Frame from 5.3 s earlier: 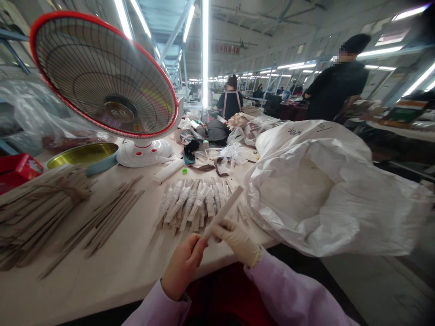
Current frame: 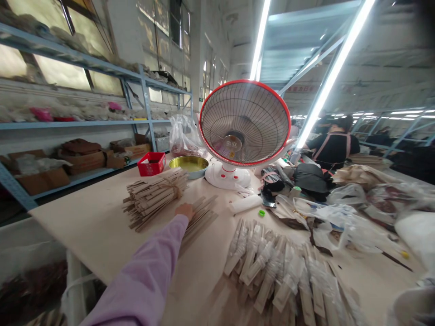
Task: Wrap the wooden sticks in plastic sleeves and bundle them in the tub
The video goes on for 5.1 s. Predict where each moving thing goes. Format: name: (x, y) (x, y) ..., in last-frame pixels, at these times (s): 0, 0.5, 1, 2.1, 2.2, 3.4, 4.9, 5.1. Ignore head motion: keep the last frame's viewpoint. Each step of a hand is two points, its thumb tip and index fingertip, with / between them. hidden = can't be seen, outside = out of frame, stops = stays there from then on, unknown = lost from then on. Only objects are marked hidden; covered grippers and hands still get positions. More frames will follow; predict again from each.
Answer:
small bunch of flat wooden sticks: (198, 203) (188, 198) (170, 207) (338, 299) (321, 311) (306, 309) outside outside
left hand: (194, 211)/(192, 207) (189, 207)/(187, 204) (178, 223)/(176, 224) outside outside outside outside outside

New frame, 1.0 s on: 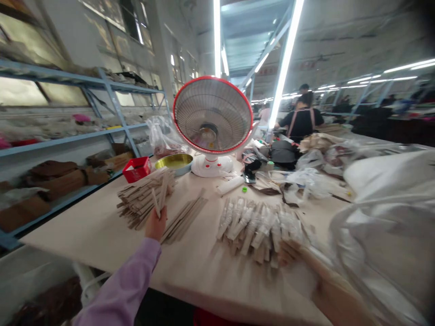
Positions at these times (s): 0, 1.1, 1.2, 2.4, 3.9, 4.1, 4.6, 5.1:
small bunch of flat wooden sticks: (160, 198) (279, 222) (270, 233) (266, 237) (284, 266) (285, 267) (297, 251) (301, 247)
few clear plastic sleeves: (299, 274) (320, 248) (327, 245) (320, 249) (325, 259) (325, 261) (332, 268) (326, 264)
left hand: (170, 209)/(169, 211) (281, 252)/(273, 260) (274, 258)/(267, 269) (273, 262)/(266, 262) (275, 282)/(269, 278) (274, 281)/(268, 279) (288, 268)/(280, 274) (285, 266)/(277, 277)
right hand: (292, 244)/(286, 237) (307, 244)/(300, 241) (321, 236)/(314, 234) (305, 243)/(297, 246) (326, 235)/(325, 246) (326, 236)/(328, 249) (291, 251)/(287, 254) (306, 246)/(296, 255)

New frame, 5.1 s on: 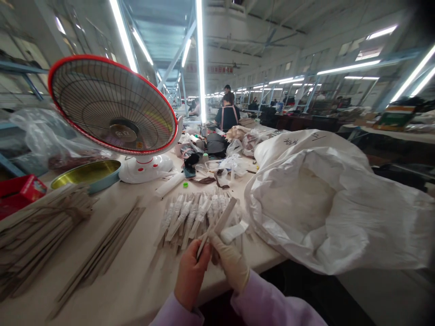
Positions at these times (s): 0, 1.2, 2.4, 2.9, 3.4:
small bunch of flat wooden sticks: (219, 225) (212, 236) (217, 234) (219, 224) (211, 217)
few clear plastic sleeves: (234, 232) (229, 223) (232, 226) hidden hidden
left hand: (208, 249)/(204, 262) (204, 252)/(206, 253) (203, 260)/(201, 268) (210, 250)/(209, 264) (215, 226)/(216, 232)
right hand: (220, 224)/(217, 234) (233, 219)/(236, 230) (210, 241)/(212, 246) (212, 229)/(205, 236) unknown

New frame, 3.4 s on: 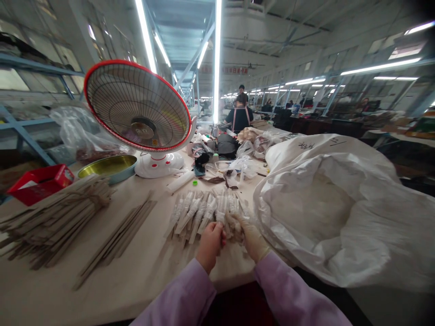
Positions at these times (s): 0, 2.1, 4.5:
left hand: (224, 224)/(224, 230) (151, 226)/(153, 225) unknown

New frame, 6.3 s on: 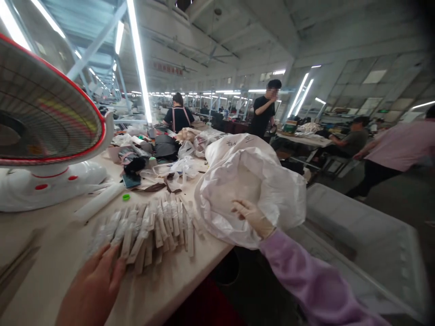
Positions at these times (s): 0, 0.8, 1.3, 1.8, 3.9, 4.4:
bunch of clear plastic sleeves: hidden hidden hidden (254, 182) (254, 200) (240, 201)
right hand: (233, 203)/(230, 203) (238, 206)/(227, 205) (242, 202)/(238, 203) (248, 195)/(246, 199) (248, 194)/(246, 194) (249, 200)/(247, 208)

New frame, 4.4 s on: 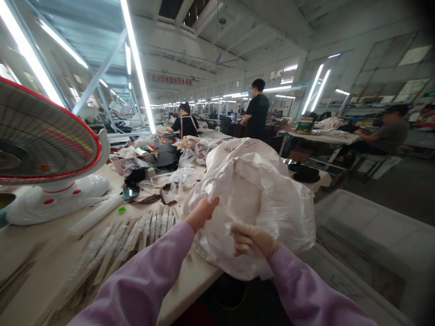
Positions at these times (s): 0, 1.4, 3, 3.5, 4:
bunch of clear plastic sleeves: (224, 222) (196, 263) outside outside (83, 295)
left hand: (222, 200)/(217, 205) (193, 217)/(188, 226) (112, 275)/(124, 286) (97, 267)/(114, 270) outside/(22, 266)
right hand: (232, 222)/(229, 233) (197, 300)/(188, 320) outside outside outside

